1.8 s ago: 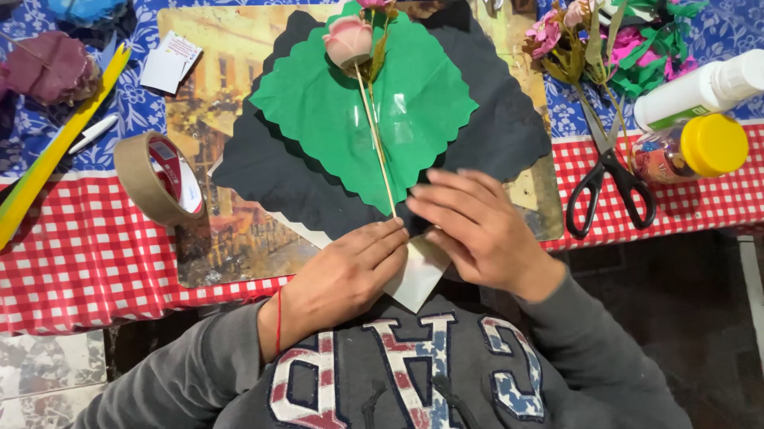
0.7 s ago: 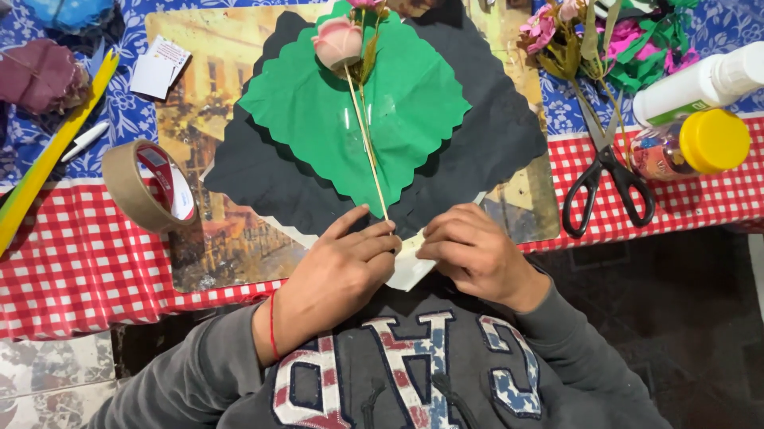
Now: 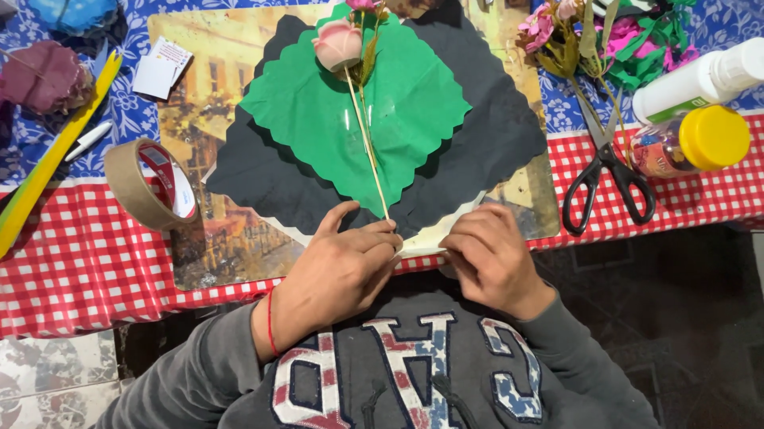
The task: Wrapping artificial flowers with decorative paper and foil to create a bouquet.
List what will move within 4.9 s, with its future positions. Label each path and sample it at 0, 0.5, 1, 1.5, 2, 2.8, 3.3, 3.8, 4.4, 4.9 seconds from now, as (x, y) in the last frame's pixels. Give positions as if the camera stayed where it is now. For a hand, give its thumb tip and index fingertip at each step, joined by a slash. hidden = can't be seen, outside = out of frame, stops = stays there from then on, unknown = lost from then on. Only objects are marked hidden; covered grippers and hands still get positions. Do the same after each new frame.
left hand: (393, 264)/(393, 255) (392, 268)/(394, 257) (385, 270)/(392, 257) (390, 266)/(385, 257) (380, 257)/(361, 241) (391, 294)/(406, 244) (385, 307)/(402, 242) (382, 309)/(401, 244) (397, 260)/(410, 225) (412, 317)/(416, 234)
right hand: (450, 254)/(447, 243) (457, 252)/(450, 237) (462, 252)/(450, 239) (415, 230)/(430, 235) (409, 218)/(432, 232) (422, 211)/(449, 222) (396, 324)/(401, 220) (425, 319)/(425, 232) (431, 316)/(430, 233) (542, 209)/(529, 194)

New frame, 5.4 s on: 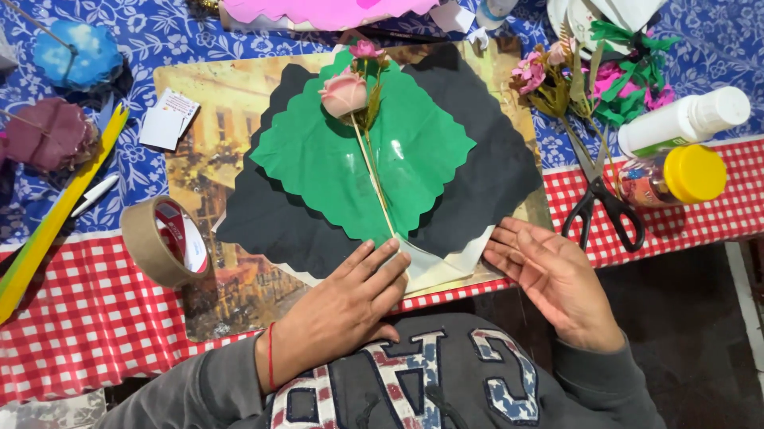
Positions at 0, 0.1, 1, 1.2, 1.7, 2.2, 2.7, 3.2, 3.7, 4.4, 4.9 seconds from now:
layered wrapping paper with flowers: (376, 174) (380, 175) (369, 168) (368, 169) (362, 164) (364, 164) (388, 163) (403, 150) (412, 149) stops
left hand: (397, 342)/(402, 276) (397, 340)/(404, 276) (277, 262)/(253, 264) (293, 281)/(282, 253) (319, 306)/(332, 270) (308, 281)/(323, 255) (347, 242)/(365, 216) (363, 189)/(357, 186) (335, 179)/(329, 170) (320, 142)/(327, 141) (334, 191)/(332, 190)
right hand: (529, 232)/(503, 222) (519, 234)/(508, 220) (393, 283)/(388, 262) (391, 291)/(387, 263) (361, 298)/(376, 264) (354, 302)/(385, 260) (393, 278)/(387, 260) (401, 266)/(398, 252) (403, 267)/(400, 253) (396, 269)/(395, 254) (383, 269)/(392, 266)

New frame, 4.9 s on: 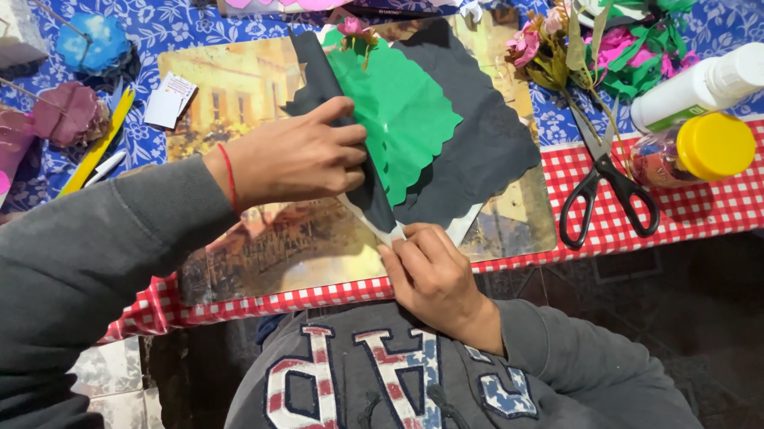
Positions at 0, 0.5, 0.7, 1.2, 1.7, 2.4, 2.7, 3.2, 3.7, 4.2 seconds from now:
layered wrapping paper with flowers: (408, 129) (418, 135) (421, 136) (422, 135) (418, 137) (420, 137) (420, 137) (422, 139) (418, 138) (415, 136)
left hand: (337, 176)/(335, 174) (362, 152)/(355, 149) (360, 149)/(404, 133) (341, 177)/(336, 167) (336, 161)/(335, 153) (304, 155)/(331, 117) (328, 177)/(338, 124) (327, 181)/(345, 138) (335, 136)/(349, 113) (331, 122)/(331, 109)
right hand: (385, 251)/(393, 246) (399, 246)/(410, 247) (399, 245)/(411, 248) (396, 246)/(408, 251) (396, 246)/(408, 249) (397, 248)/(408, 251) (396, 248)/(407, 249) (398, 248)/(410, 251) (391, 250)/(392, 222) (386, 258)/(387, 233)

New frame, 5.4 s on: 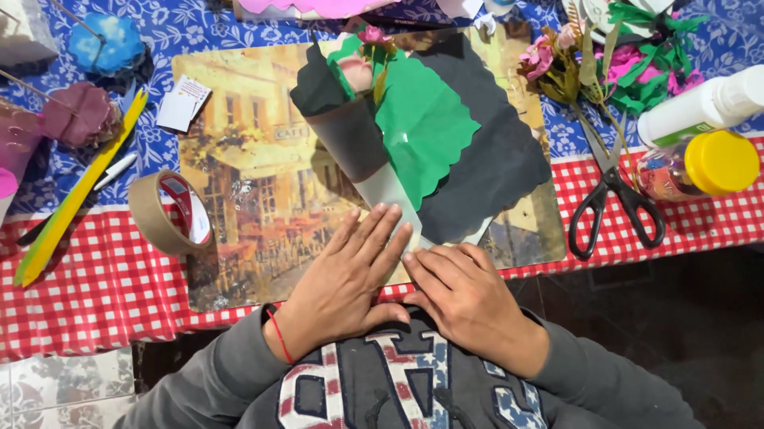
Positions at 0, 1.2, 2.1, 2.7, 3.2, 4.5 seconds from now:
left hand: (415, 318)/(402, 222) (412, 311)/(408, 223) (406, 317)/(420, 234) (402, 319)/(418, 237) (390, 250)/(406, 222) (383, 221)/(402, 219)
right hand: (410, 296)/(410, 255) (385, 143)/(362, 135) (360, 119)/(372, 91) (428, 220)/(429, 211) (416, 263)/(415, 245) (425, 271)/(403, 239)

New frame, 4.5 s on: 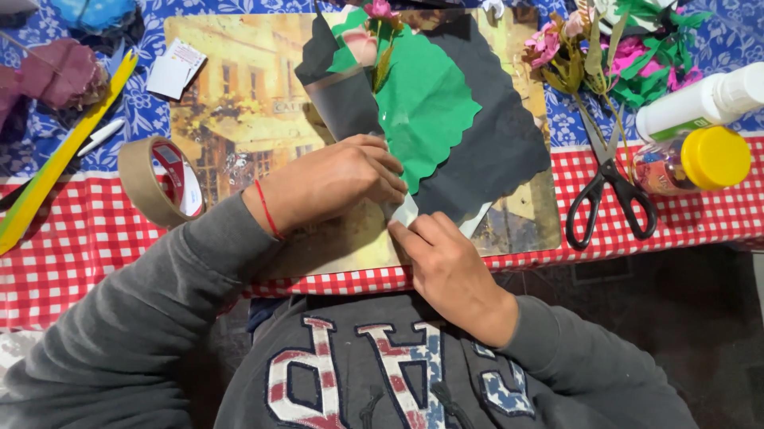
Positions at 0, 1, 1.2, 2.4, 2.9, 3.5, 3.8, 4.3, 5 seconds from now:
layered wrapping paper with flowers: (421, 122) (406, 125) (412, 111) (373, 104) stops
roll of tape: (161, 181) (161, 181) (161, 181) (174, 175) (174, 170) (211, 92) (234, 111) (238, 137) (210, 147)
left hand: (373, 202)/(392, 201) (411, 304)/(411, 218) (409, 301)/(407, 236) (176, 264)/(170, 279) (224, 242)/(155, 181) (211, 252)/(213, 249) (203, 254)/(192, 268) (182, 260)/(151, 295) (244, 328)/(257, 343)
right hand: (413, 255)/(391, 222) (425, 268)/(391, 247) (241, 249)/(248, 257) (215, 243)/(200, 188) (221, 199)/(202, 182) (234, 133)/(224, 119) (275, 83)/(266, 117) (271, 93)/(242, 122) (227, 200)/(237, 173)

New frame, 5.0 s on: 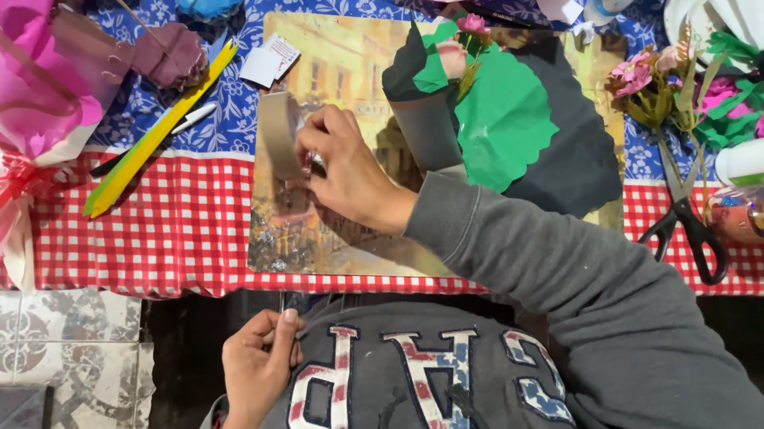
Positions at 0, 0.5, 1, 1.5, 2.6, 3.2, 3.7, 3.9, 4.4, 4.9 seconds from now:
black-handled scissors: (682, 209) (682, 209) (682, 209) (682, 209) (682, 209) (682, 209) (626, 236) (578, 259) (513, 146) (481, 260)
piece of clear tape: hidden hidden hidden hidden hidden hidden hidden hidden (278, 245) (272, 262)
left hand: (289, 313)/(300, 329) (283, 303)/(284, 319) (247, 278)/(233, 298) (245, 281)/(224, 286) (260, 282)/(257, 297) (254, 277)/(260, 281) (261, 276)/(264, 285) (260, 279)/(263, 288) (257, 285)/(259, 294) (255, 294)/(262, 300)
right hand: (290, 187)/(304, 163) (292, 234)/(275, 220) (282, 247)/(281, 235) (283, 244)/(278, 233) (437, 236)/(426, 207) (688, 240)/(709, 221) unknown

